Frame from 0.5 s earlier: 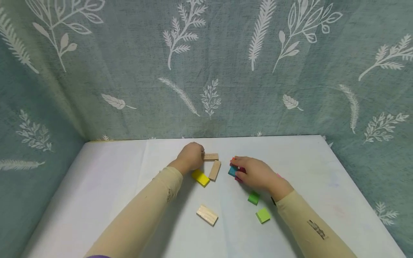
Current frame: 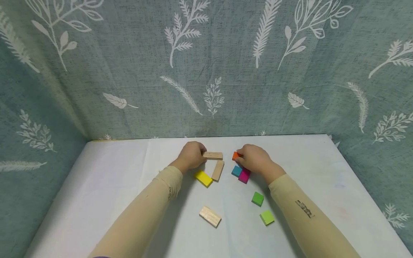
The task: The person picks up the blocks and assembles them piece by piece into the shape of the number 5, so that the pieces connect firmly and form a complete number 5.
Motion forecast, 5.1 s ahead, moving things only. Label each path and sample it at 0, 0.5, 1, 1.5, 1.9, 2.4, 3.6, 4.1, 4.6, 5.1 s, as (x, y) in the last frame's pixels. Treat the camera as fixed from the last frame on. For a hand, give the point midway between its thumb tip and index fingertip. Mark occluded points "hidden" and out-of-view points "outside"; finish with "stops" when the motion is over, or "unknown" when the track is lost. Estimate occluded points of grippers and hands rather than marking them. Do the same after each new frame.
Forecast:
yellow rectangular block: (204, 178) (204, 178) (204, 178) (204, 178) (204, 178) (203, 178) (203, 179) (201, 178) (195, 161) (200, 160)
left hand: (201, 157) (205, 158) (205, 159) (200, 155) (196, 166) (196, 179) (195, 175) (194, 177) (187, 164) (195, 166)
right hand: (230, 157) (225, 156) (225, 156) (226, 153) (228, 165) (222, 180) (229, 180) (230, 179) (226, 177) (221, 174)

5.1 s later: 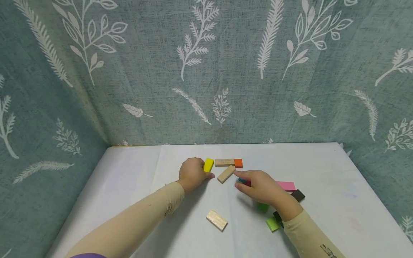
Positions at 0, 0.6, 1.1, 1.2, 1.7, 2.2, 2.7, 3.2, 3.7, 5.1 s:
long tan wooden block: (226, 174) (226, 174) (227, 174) (227, 174) (218, 183) (210, 188) (201, 194) (201, 193) (187, 188) (186, 193)
pale wooden block with striped grain: (217, 220) (217, 220) (217, 220) (217, 220) (217, 220) (217, 220) (217, 220) (217, 220) (217, 220) (220, 210)
left hand: (204, 171) (202, 175) (202, 174) (201, 173) (203, 165) (193, 169) (194, 197) (194, 196) (184, 197) (212, 209)
right hand: (228, 179) (231, 180) (216, 184) (215, 185) (212, 196) unknown

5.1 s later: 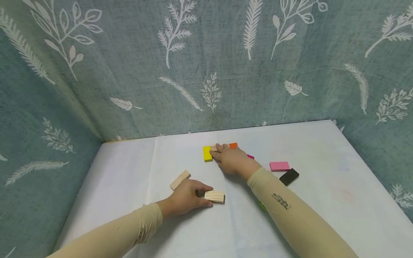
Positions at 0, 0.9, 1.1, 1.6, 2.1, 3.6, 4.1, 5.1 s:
pale wooden block with striped grain: (215, 196) (204, 170) (205, 168) (207, 166) stops
left hand: (207, 195) (199, 174) (202, 174) (204, 172) (205, 171) (206, 170) (205, 169) (189, 157)

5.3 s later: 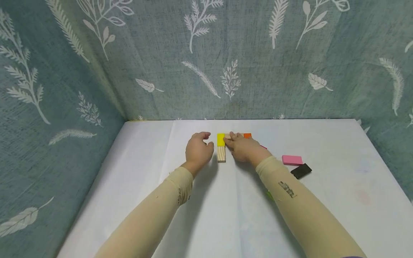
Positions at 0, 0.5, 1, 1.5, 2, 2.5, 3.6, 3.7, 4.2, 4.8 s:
left hand: (205, 139) (214, 141) (217, 145) (217, 146) (217, 146) (218, 145) (217, 146) (217, 146) (217, 147) (215, 138)

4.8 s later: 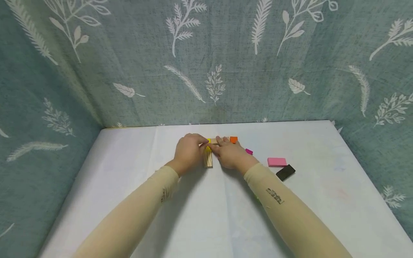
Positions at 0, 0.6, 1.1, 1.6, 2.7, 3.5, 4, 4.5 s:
long tan wooden block: hidden (190, 176) (224, 191) (224, 191) (224, 191) (225, 188) (225, 181) (225, 181)
left hand: (201, 144) (183, 177) (209, 163) (205, 154) (205, 155) stops

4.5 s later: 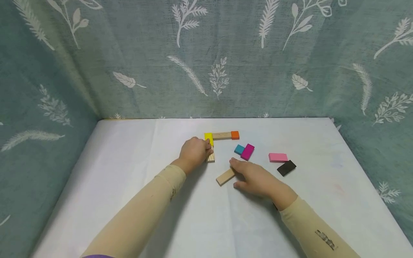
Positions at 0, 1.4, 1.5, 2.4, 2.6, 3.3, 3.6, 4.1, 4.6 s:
long tan wooden block: (226, 176) (230, 161) (229, 162) (227, 158) stops
right hand: (225, 173) (230, 157) (230, 156) (221, 162) (221, 162) (232, 153) (239, 151) (244, 150) (236, 147)

